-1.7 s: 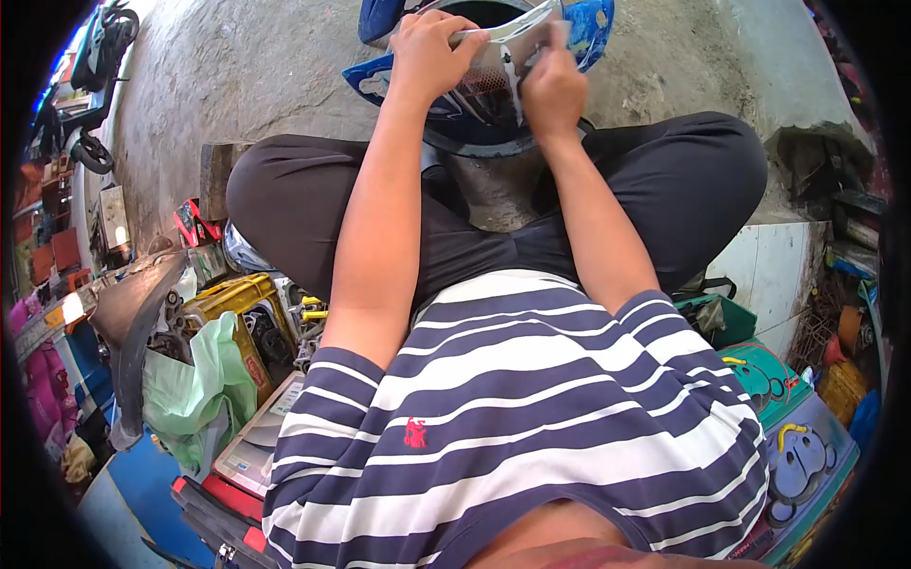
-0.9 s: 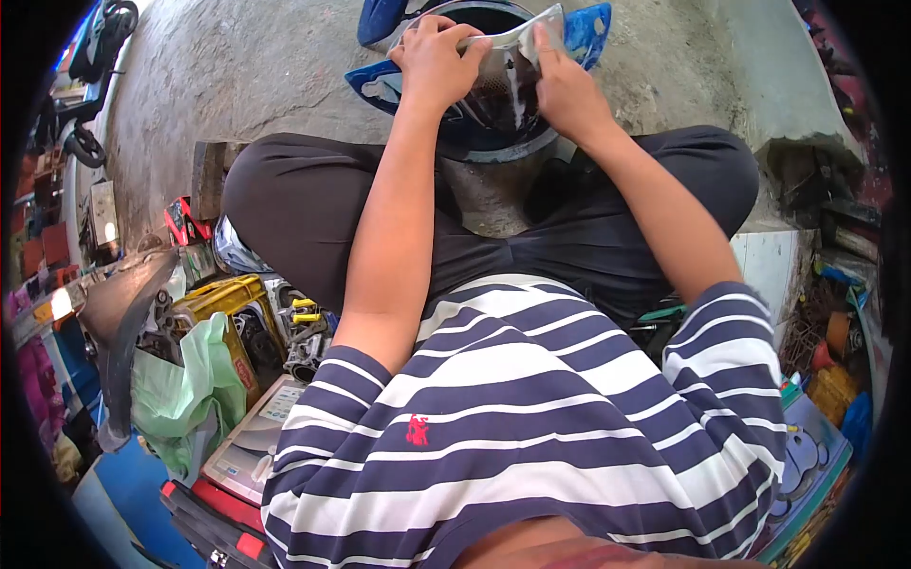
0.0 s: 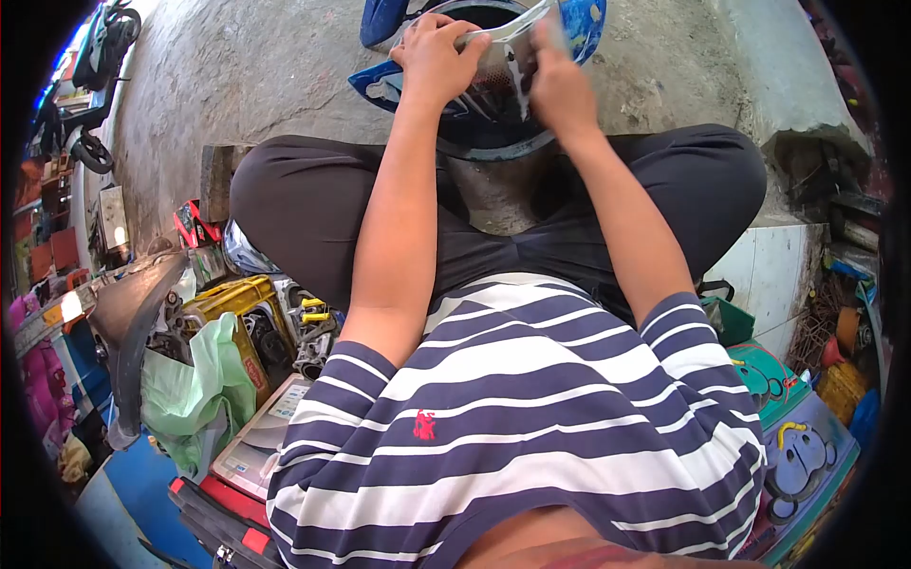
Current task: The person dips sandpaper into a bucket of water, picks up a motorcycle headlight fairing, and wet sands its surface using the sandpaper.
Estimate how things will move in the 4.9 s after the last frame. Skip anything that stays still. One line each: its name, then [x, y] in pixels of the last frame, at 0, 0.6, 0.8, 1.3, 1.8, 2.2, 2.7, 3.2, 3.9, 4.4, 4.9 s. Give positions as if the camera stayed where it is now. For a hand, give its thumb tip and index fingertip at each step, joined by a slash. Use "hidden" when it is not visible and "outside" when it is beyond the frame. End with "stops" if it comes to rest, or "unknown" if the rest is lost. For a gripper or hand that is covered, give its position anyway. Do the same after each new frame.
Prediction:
small gray piece of sandpaper: [552, 33] [530, 50] [528, 47] [552, 24] [552, 34] [530, 41] [560, 24] [561, 22] [552, 7] [506, 40] [535, 21]
left hand: [487, 40]/[476, 33] [491, 41]/[475, 32] [489, 38]/[472, 30] [489, 40]/[473, 31] [490, 41]/[475, 31] [489, 40]/[474, 32] [487, 40]/[473, 32] [482, 58]/[473, 31] [478, 69]/[480, 26] stops
right hand: [544, 66]/[544, 23] [534, 78]/[536, 38] [526, 75]/[528, 34] [538, 52]/[545, 20] [536, 61]/[547, 30] [515, 61]/[528, 25] [540, 45]/[551, 20] [536, 40]/[556, 14] [561, 36]/[542, 2] [531, 61]/[505, 34] [555, 55]/[529, 22]

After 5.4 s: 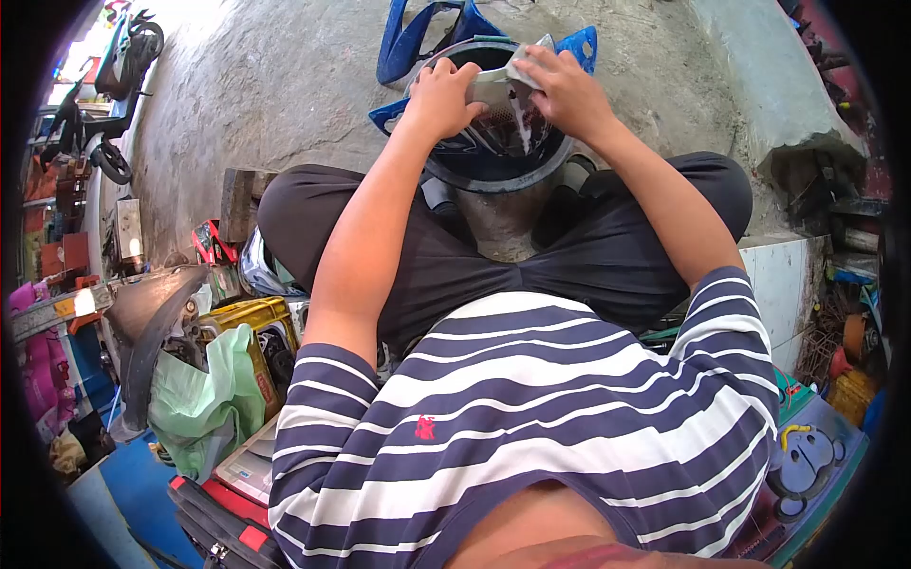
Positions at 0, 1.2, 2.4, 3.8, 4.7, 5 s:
small gray piece of sandpaper: [521, 65] [523, 53] [513, 65] [532, 48] [540, 42] [519, 53]
left hand: [483, 109]/[477, 73] [482, 107]/[478, 70] [481, 106]/[478, 69] [472, 107]/[430, 64] stops
right hand: [538, 87]/[520, 62] [539, 78]/[517, 56] [527, 89]/[511, 64] [539, 73]/[524, 47] [549, 67]/[531, 44] [537, 73]/[519, 55]

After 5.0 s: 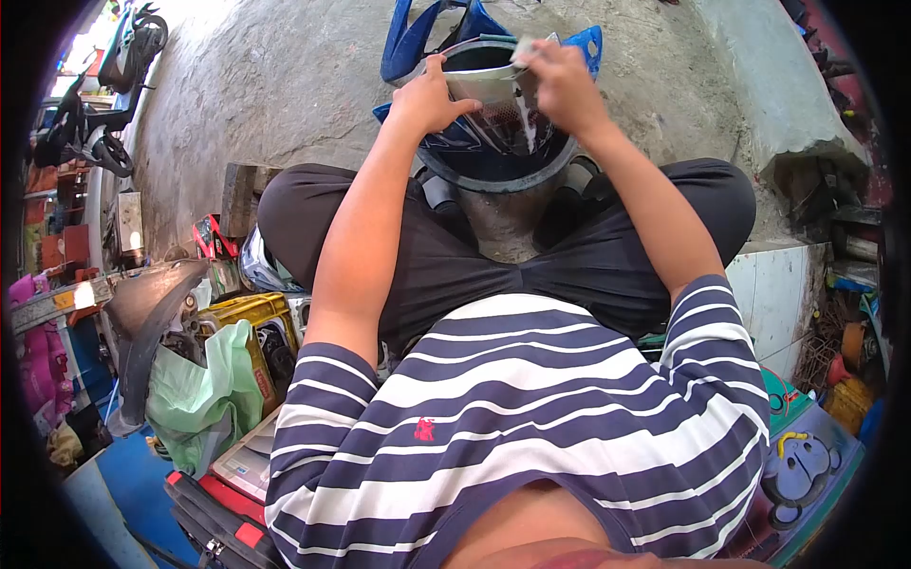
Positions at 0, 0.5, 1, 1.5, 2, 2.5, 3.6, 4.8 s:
small gray piece of sandpaper: [525, 53] [533, 45] [499, 84] [503, 72] [538, 47] [489, 81] [514, 53] [521, 34]
right hand: [543, 74]/[525, 55] [541, 66]/[533, 56] [525, 108]/[511, 99] [531, 89]/[510, 72] [553, 72]/[538, 45] [517, 102]/[490, 84] [534, 75]/[519, 54] [524, 60]/[530, 38]

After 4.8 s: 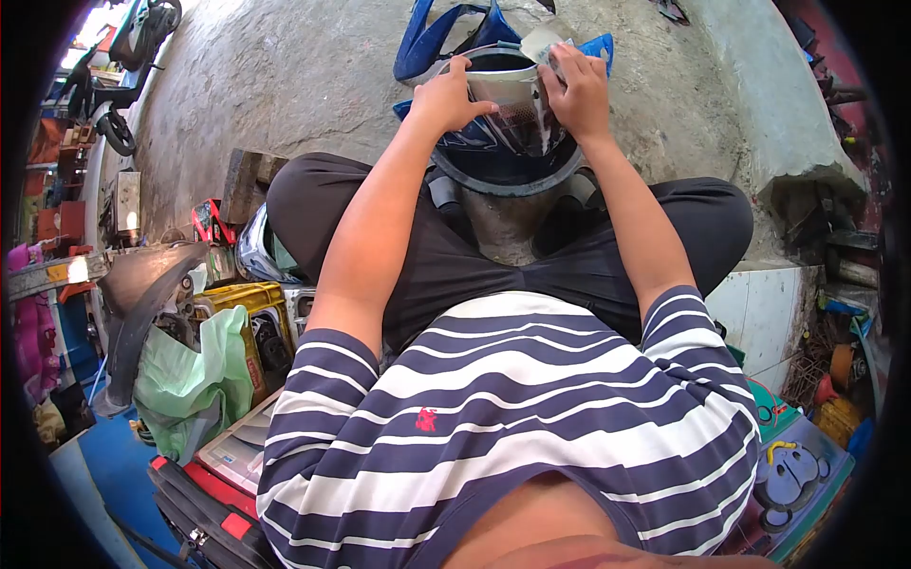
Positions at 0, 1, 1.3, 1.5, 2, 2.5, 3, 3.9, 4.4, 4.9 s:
small gray piece of sandpaper: [541, 44] [570, 61] [545, 70] [573, 68] [578, 78] [556, 77] [577, 57] [535, 76] [549, 61] [572, 53]
right hand: [542, 69]/[550, 49] [559, 63]/[569, 45] [539, 82]/[539, 64] [562, 72]/[565, 55] [572, 91]/[570, 57] [559, 92]/[549, 61] [571, 82]/[560, 53] [543, 99]/[522, 72] [556, 82]/[539, 52] [572, 71]/[560, 41]

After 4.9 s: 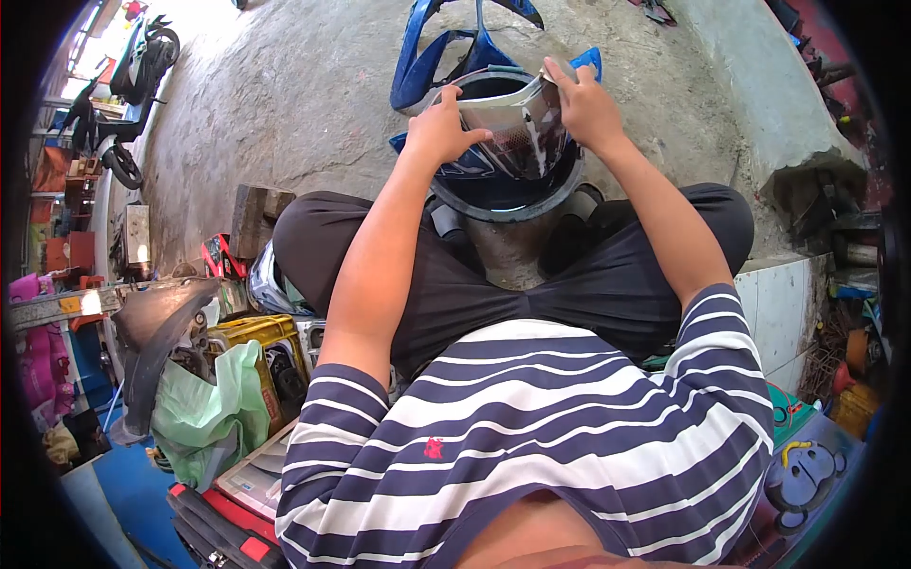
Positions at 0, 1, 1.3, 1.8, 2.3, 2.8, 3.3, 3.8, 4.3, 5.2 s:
small gray piece of sandpaper: [559, 73] [519, 98] [532, 90] [523, 96] [558, 74] [556, 78] [518, 101] [535, 83] [557, 74] [531, 104]
right hand: [561, 91]/[547, 61] [527, 119]/[507, 91] [539, 110]/[522, 82] [531, 114]/[513, 88] [559, 94]/[544, 65] [553, 101]/[542, 72] [529, 118]/[506, 95] [546, 103]/[525, 75] [559, 91]/[546, 63] [533, 127]/[521, 97]

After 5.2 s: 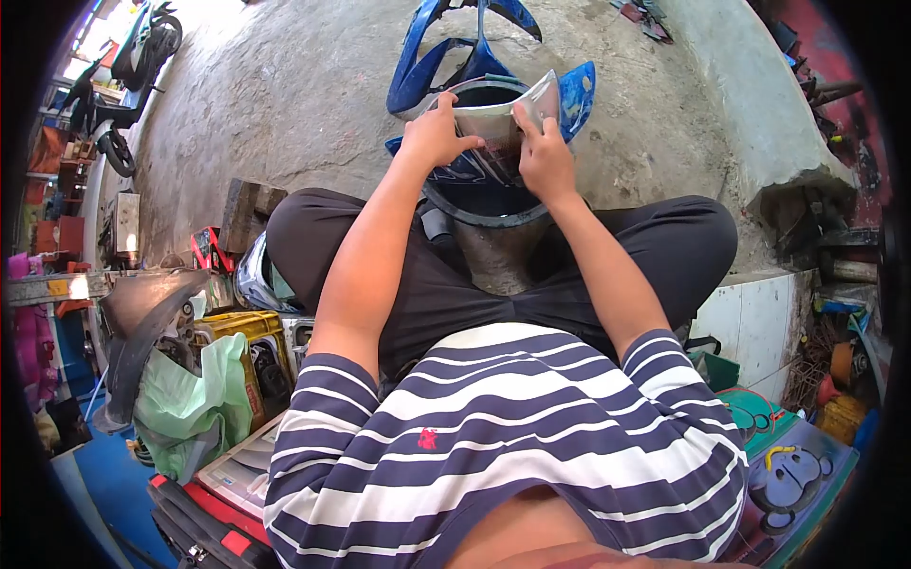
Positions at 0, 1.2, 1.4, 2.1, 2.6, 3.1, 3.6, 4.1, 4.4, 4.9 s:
blue and silver motorcycle headlight fairing: [500, 144] [499, 146] [494, 146] [494, 148] [493, 146] [496, 146] [500, 169] stops
small gray piece of sandpaper: [525, 114] [559, 96] [516, 123] [530, 113] [520, 119] [553, 94] [541, 116] [517, 125] [526, 113] [523, 98]
left hand: [481, 144]/[451, 99] [481, 146]/[449, 100] [480, 147]/[450, 104] [472, 154]/[451, 102] [473, 155]/[475, 108] [475, 160]/[476, 113] [480, 194]/[474, 147] stops
right hand: [526, 136]/[515, 106] [525, 110]/[549, 84] [495, 144]/[518, 107] [512, 132]/[527, 98] [505, 138]/[520, 104] [532, 103]/[551, 81] [530, 129]/[543, 106] [506, 147]/[510, 117] [518, 132]/[520, 104] [519, 117]/[522, 92]

